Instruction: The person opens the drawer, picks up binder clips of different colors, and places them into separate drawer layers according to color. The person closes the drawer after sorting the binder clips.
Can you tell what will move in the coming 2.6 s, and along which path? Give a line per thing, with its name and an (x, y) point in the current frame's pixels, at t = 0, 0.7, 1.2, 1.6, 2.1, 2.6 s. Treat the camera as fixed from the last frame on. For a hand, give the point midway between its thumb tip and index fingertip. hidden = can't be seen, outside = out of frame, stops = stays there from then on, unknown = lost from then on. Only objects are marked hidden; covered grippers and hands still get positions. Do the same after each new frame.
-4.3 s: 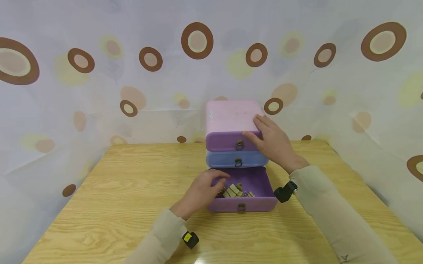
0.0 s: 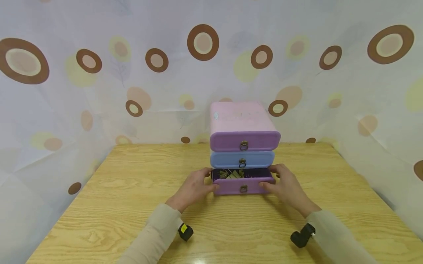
purple bottom drawer with ring pull: (243, 185) (242, 180) (241, 178) (240, 176) stops

